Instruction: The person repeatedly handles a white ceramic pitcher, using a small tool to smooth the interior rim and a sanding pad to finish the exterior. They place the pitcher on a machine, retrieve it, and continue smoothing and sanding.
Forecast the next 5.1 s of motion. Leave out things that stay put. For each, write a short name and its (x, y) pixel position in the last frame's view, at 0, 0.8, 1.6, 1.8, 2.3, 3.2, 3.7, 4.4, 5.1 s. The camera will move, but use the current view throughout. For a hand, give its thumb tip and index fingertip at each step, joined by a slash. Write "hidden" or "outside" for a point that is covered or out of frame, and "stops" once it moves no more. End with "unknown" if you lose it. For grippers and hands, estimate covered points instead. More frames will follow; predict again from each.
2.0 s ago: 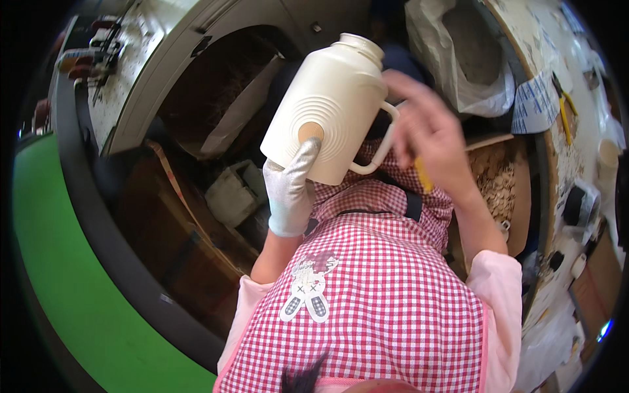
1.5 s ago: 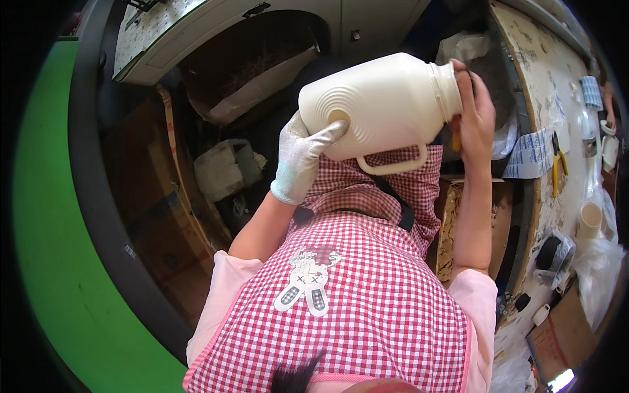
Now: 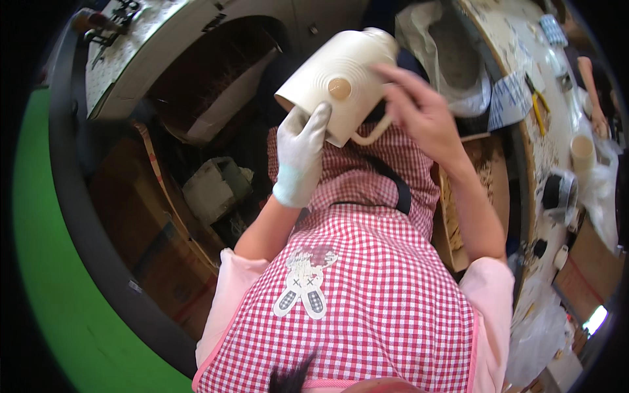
white pitcher: (339, 84) (354, 71) (81, 29) (82, 33) (88, 28) hidden hidden hidden hidden
white pitcher: hidden hidden (146, 210) (146, 210) (146, 210) (146, 210) (146, 210) (141, 209) (341, 149)
yellow and black utility knife: hidden (430, 88) (389, 40) (390, 40) (390, 41) (548, 156) (543, 173) stops
white plastic stem piece: hidden hidden hidden hidden hidden hidden hidden (124, 176) (334, 98)
left hand: (323, 101)/(326, 99) (256, 88)/(253, 72) unknown
right hand: (387, 92)/(376, 68) (433, 38)/(410, 41) (390, 50)/(390, 49) (390, 50)/(389, 49) (386, 50)/(390, 43) (546, 151)/(551, 145) (523, 124)/(525, 115) (401, 65)/(394, 56) (368, 117)/(350, 84)

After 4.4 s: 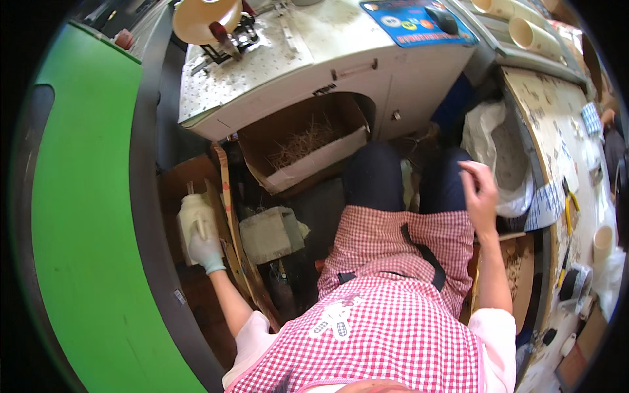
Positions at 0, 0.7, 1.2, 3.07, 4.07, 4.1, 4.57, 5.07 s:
white pitcher: (198, 224) (414, 240) (398, 241) (354, 210) (320, 158) (323, 160) (341, 186) (346, 175)
yellow and black utility knife: (564, 267) (564, 267) (559, 269) (405, 237) (577, 206) (577, 217) (568, 248) (568, 248)
white plastic stem piece: (191, 188) (421, 201) (357, 243) (385, 255) (289, 177) (282, 173) (293, 174) (329, 201)
left hand: (204, 224)/(200, 225) (412, 231)/(420, 199) (383, 259)/(374, 229) (389, 244)/(383, 239) (308, 162)/(298, 163) (300, 161)/(291, 164) (320, 176)/(306, 186) (352, 195)/(334, 184)
right hand: (468, 173)/(464, 164) (440, 220)/(430, 187) (559, 270)/(558, 270) (416, 235)/(427, 260) (570, 212)/(570, 212) (573, 219)/(577, 220) (510, 197)/(507, 195) (492, 175)/(495, 177)

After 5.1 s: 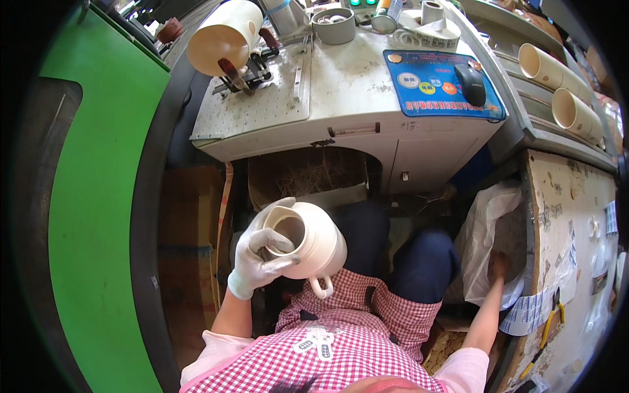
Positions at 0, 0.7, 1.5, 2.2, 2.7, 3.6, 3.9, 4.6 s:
white pitcher: (226, 37) (226, 37) (226, 37) (227, 41) (473, 13) hidden hidden hidden
white pitcher: (307, 241) (329, 280) (383, 261) (389, 276) (397, 261) (422, 250) stops
white plastic stem piece: (280, 261) (284, 256) (287, 250) hidden hidden hidden hidden hidden
left hand: (303, 262)/(289, 247) (348, 310)/(334, 258) (315, 242)/(319, 237) (346, 291)/(376, 268) (344, 278)/(372, 257) (380, 264)/(396, 256) (382, 265)/(395, 258) (383, 264)/(401, 257)
right hand: (494, 254)/(497, 257) (344, 311)/(330, 293) (451, 265)/(442, 262) (252, 40)/(282, 33) (494, 15)/(494, 27) (505, 41)/(513, 37) (510, 44)/(508, 31) (538, 65)/(538, 59)

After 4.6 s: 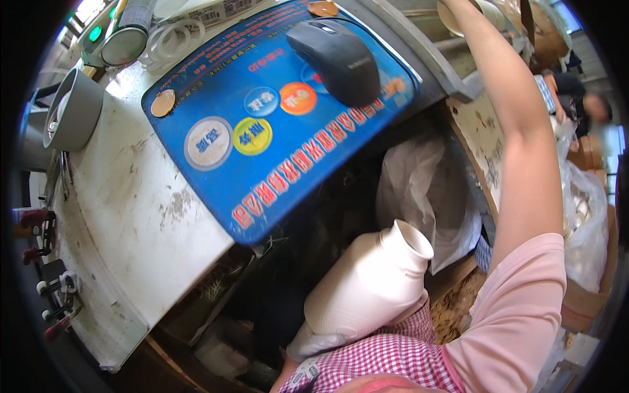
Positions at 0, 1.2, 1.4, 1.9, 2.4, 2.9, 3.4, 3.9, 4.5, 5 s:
white pitcher: (369, 285) (345, 344) (349, 344) (345, 345) (350, 340) (353, 345) (352, 340) (348, 337) (344, 327) (347, 334)
small tan disc: hidden (452, 273) (422, 289) (407, 293) (388, 348) (373, 352) (365, 353) (351, 352) (344, 347) (335, 356)
left hand: (345, 339)/(350, 305) (317, 375)/(323, 351) (332, 368)/(333, 346) (334, 372)/(334, 347) (348, 366)/(344, 344) (359, 370)/(350, 347) (359, 364)/(347, 345) (344, 361)/(337, 339) (337, 354)/(329, 338) (341, 360)/(329, 340)
right hand: outside (451, 276)/(449, 270) (430, 292)/(429, 285) (406, 296)/(406, 293) (398, 349)/(388, 336) (378, 352)/(378, 345) (366, 354)/(376, 350) (357, 351)/(380, 340) (350, 347)/(382, 327) (348, 359)/(371, 338)

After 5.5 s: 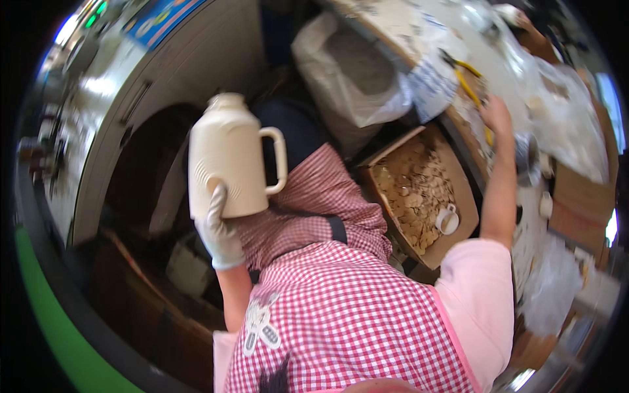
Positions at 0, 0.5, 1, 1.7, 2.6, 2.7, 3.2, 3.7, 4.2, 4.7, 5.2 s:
white pitcher: (229, 157) (227, 157) (252, 169) (234, 198) (242, 185) (243, 179) (244, 182) (246, 167) (271, 137) (244, 162) hidden
yellow and black utility knife: (488, 128) (404, 170) (310, 147) (303, 165) (357, 205) (362, 208) (340, 185) (313, 158) (346, 133) (453, 131) (495, 134)
small tan disc: (214, 185) (219, 180) (228, 209) (235, 196) (256, 180) (259, 175) (255, 179) (235, 205) (253, 175) (266, 201) hidden
left hand: (227, 195)/(220, 177) (239, 201)/(217, 177) (231, 216)/(225, 187) (221, 211)/(229, 189) (255, 195)/(256, 180) (261, 189)/(263, 179) (253, 193)/(256, 182) (236, 206)/(228, 186) (232, 177)/(238, 160) (224, 208)/(209, 185) unknown
right hand: (481, 104)/(485, 98) (400, 129)/(383, 121) (305, 101)/(291, 80) (298, 106)/(281, 88) (293, 196)/(260, 181) (295, 193)/(261, 174) (280, 195)/(263, 180) (295, 138)/(296, 107) (327, 106)/(326, 98) (463, 79)/(468, 75) (384, 111)/(381, 99)

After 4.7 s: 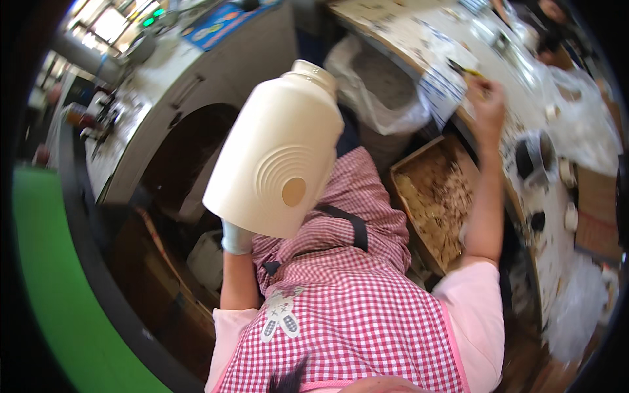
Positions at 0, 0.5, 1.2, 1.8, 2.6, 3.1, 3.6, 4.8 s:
white pitcher: (277, 152) (44, 169) (78, 121) (77, 109) stops
white pitcher: hidden hidden hidden hidden hidden (140, 339) (135, 338) (295, 186)
yellow and black utility knife: (461, 124) (509, 136) stops
left hand: (254, 191)/(243, 171) (49, 188)/(47, 187) (69, 131)/(72, 133) (81, 175)/(79, 174) (174, 311)/(171, 311) (165, 336)/(158, 345) (140, 338)/(140, 346) (281, 256)/(282, 245)
right hand: (468, 84)/(475, 82) (402, 118)/(399, 108) (326, 121)/(328, 118) (327, 120)/(329, 115) (350, 113)/(352, 106) (341, 124)/(343, 115) (385, 116)/(391, 109) (309, 125)/(294, 124)

